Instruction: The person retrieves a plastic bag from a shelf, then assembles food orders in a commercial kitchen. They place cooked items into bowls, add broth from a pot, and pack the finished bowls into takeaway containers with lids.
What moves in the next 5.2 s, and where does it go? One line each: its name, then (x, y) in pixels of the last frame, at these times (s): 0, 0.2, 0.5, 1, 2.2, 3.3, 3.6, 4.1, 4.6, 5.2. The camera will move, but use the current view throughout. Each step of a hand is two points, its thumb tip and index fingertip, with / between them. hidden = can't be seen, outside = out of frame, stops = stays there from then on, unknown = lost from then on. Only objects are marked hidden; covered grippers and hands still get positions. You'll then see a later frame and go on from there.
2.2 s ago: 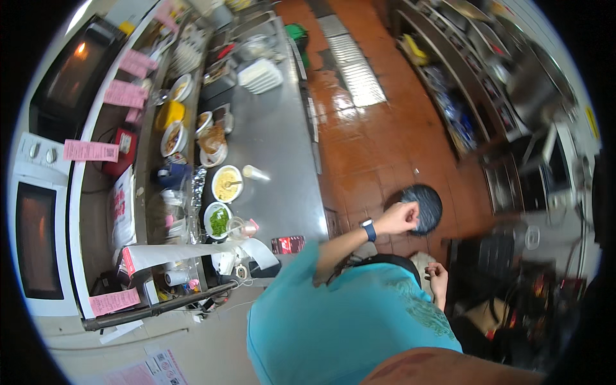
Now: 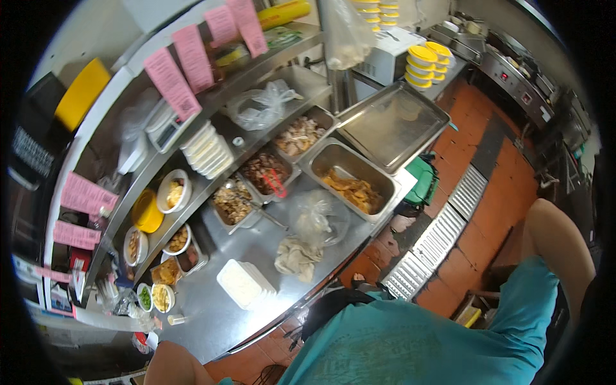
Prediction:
stainless steel fridge door: hidden hidden (452, 90) (452, 90) (472, 89) (484, 94) stops
blue and white plastic bag: hidden hidden hidden hidden (462, 81) (449, 90) (445, 91) stops
stack of white bowls of food: hidden hidden hidden hidden hidden (436, 76) (439, 76) (447, 83) (450, 81) (464, 91)
right hand: outside (542, 206)/(534, 182) (429, 282)/(430, 284) (474, 244)/(472, 248) (507, 123)/(506, 125) (442, 82)/(441, 86) (444, 83)/(443, 87) (454, 88)/(452, 91) (453, 87)/(450, 90) (470, 102)/(467, 101)

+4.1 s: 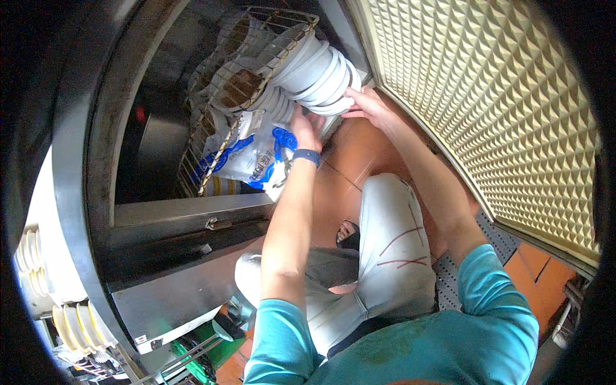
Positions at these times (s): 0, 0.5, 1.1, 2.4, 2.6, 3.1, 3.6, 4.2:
stainless steel fridge door: (486, 120) (486, 120) (486, 120) (436, 126) (180, 363) hidden hidden hidden
stack of white bowls of food: (316, 75) (317, 70) (363, 118) outside outside outside (122, 347) (117, 345)
left hand: (296, 102)/(303, 104) (283, 65)/(263, 71) (332, 179)/(337, 157) outside outside outside (126, 351)/(127, 343) outside
right hand: (342, 89)/(345, 93) (338, 84)/(345, 87) (403, 151)/(398, 140) (525, 158)/(524, 122) outside outside (118, 355)/(121, 348) (118, 345)/(116, 338)

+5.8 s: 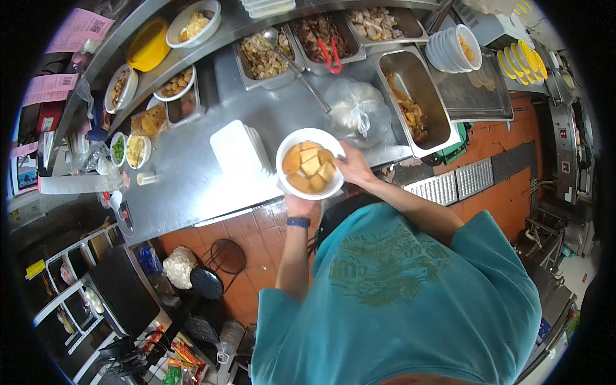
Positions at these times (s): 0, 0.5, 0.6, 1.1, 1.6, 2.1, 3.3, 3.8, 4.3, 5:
white bowl of tofu pieces: (311, 164) (278, 109) stops
white bowl of tofu pieces: (465, 48) (465, 48) (467, 46) (471, 48) (349, 148) (373, 163) (320, 96) stops
white bowl of tofu pieces: hidden hidden hidden hidden hidden hidden (466, 49) (472, 58) (355, 151) (281, 107)
beige cleaning cloth: hidden (297, 182) (304, 178) (319, 172) (331, 190) (312, 153) (296, 176) (334, 167) (322, 188) (278, 162)
left hand: (275, 173)/(290, 159) (278, 178)/(285, 171) (289, 172)/(294, 169) (294, 171)/(300, 162) (312, 163)/(328, 155) (311, 146)/(312, 142) (283, 170)/(291, 161) (312, 164)/(323, 157) (305, 169)/(318, 158) (262, 159)/(273, 149)
right hand: (337, 152)/(336, 139) (361, 129)/(357, 117) (469, 64)/(472, 68) (484, 58)/(484, 56) (376, 151)/(375, 139) (395, 171)/(392, 162) (444, 88)/(442, 87) (482, 74)/(482, 71) (375, 154)/(373, 137) (300, 115)/(304, 112)

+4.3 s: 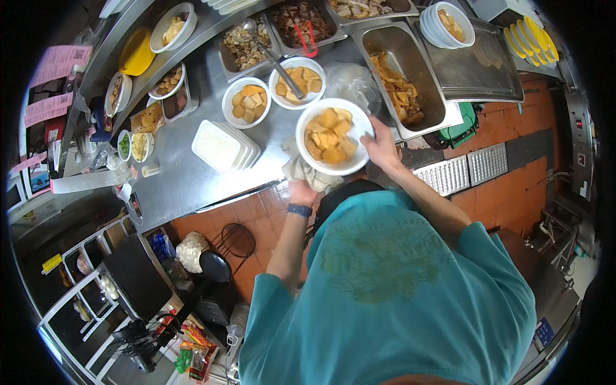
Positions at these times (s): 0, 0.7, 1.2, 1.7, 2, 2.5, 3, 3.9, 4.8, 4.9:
white bowl of tofu pieces: (334, 136) (264, 96) stops
white bowl of tofu pieces: (452, 24) (452, 24) (449, 25) (450, 64) (320, 136) (295, 165) (289, 158) (254, 157) (202, 97) (206, 91)
beige cleaning cloth: (308, 173) (271, 148) (296, 171) (316, 148) (324, 175) (290, 184) (307, 186) (284, 138) stops
long metal ladle: (274, 61) (274, 61) (274, 61) (274, 61) (274, 61) (274, 61) (274, 61) (273, 58) (262, 54) (267, 55)
left hand: (291, 155)/(306, 143) (255, 146)/(267, 135) (276, 165)/(288, 155) (294, 147)/(310, 137) (293, 148)/(315, 138) (276, 163)/(294, 153) (280, 159)/(299, 152) (244, 159)/(251, 149) (185, 100)/(193, 94) (188, 95)/(196, 90)
right hand: (360, 138)/(359, 119) (286, 101)/(292, 98) (461, 38)/(469, 48) (472, 81)/(470, 70) (353, 134)/(351, 117) (323, 151)/(321, 135) (324, 148)/(318, 134) (293, 84)/(305, 70) (292, 74)/(292, 57) (295, 79)/(298, 67)

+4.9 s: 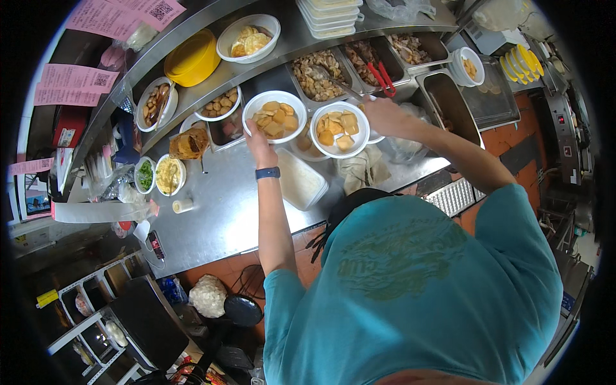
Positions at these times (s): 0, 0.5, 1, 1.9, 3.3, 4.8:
white bowl of tofu pieces: (275, 116) (273, 117) (290, 110) (286, 141) (387, 119) (392, 112)
long metal ladle: (346, 88) (360, 96) (381, 108) (330, 101) (346, 107) (346, 107)
red-handled metal tongs: (380, 76) (380, 76) (380, 76) (380, 76) (402, 69) (456, 73)
left hand: (247, 120)/(252, 116) (247, 120)/(251, 118) (257, 113)/(269, 107) (255, 153)/(262, 142) (364, 124)/(367, 116) (367, 111)/(369, 107)
right hand: (372, 114)/(371, 103) (362, 106)/(362, 112) (398, 131)/(387, 128) (347, 103)/(344, 110) (408, 78)/(410, 81) (468, 84)/(469, 80)

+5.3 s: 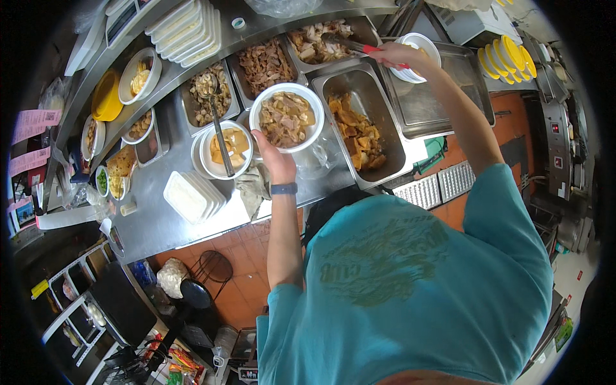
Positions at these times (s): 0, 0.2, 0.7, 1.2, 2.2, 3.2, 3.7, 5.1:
white bowl of tofu pieces: (287, 117) (292, 116) (293, 118) (293, 118) (299, 134) (298, 136) (301, 135) (303, 163)
red-handled metal tongs: (361, 47) (371, 62) (337, 51) (384, 111) (376, 128) (371, 142) (360, 159) (383, 162)
left hand: (252, 131)/(264, 116) (256, 125)/(267, 113) (256, 126)/(268, 112) (256, 123)/(272, 111) (260, 132)/(277, 122) (259, 133)/(279, 124) (263, 132)/(282, 124) (269, 180)/(280, 160)
right hand: (369, 53)/(382, 64) (390, 72)/(401, 86) (345, 57)/(365, 59) (410, 134)/(413, 120) (388, 142)/(401, 142) (383, 155)/(396, 150) (391, 179)/(394, 168) (419, 178)/(415, 162)

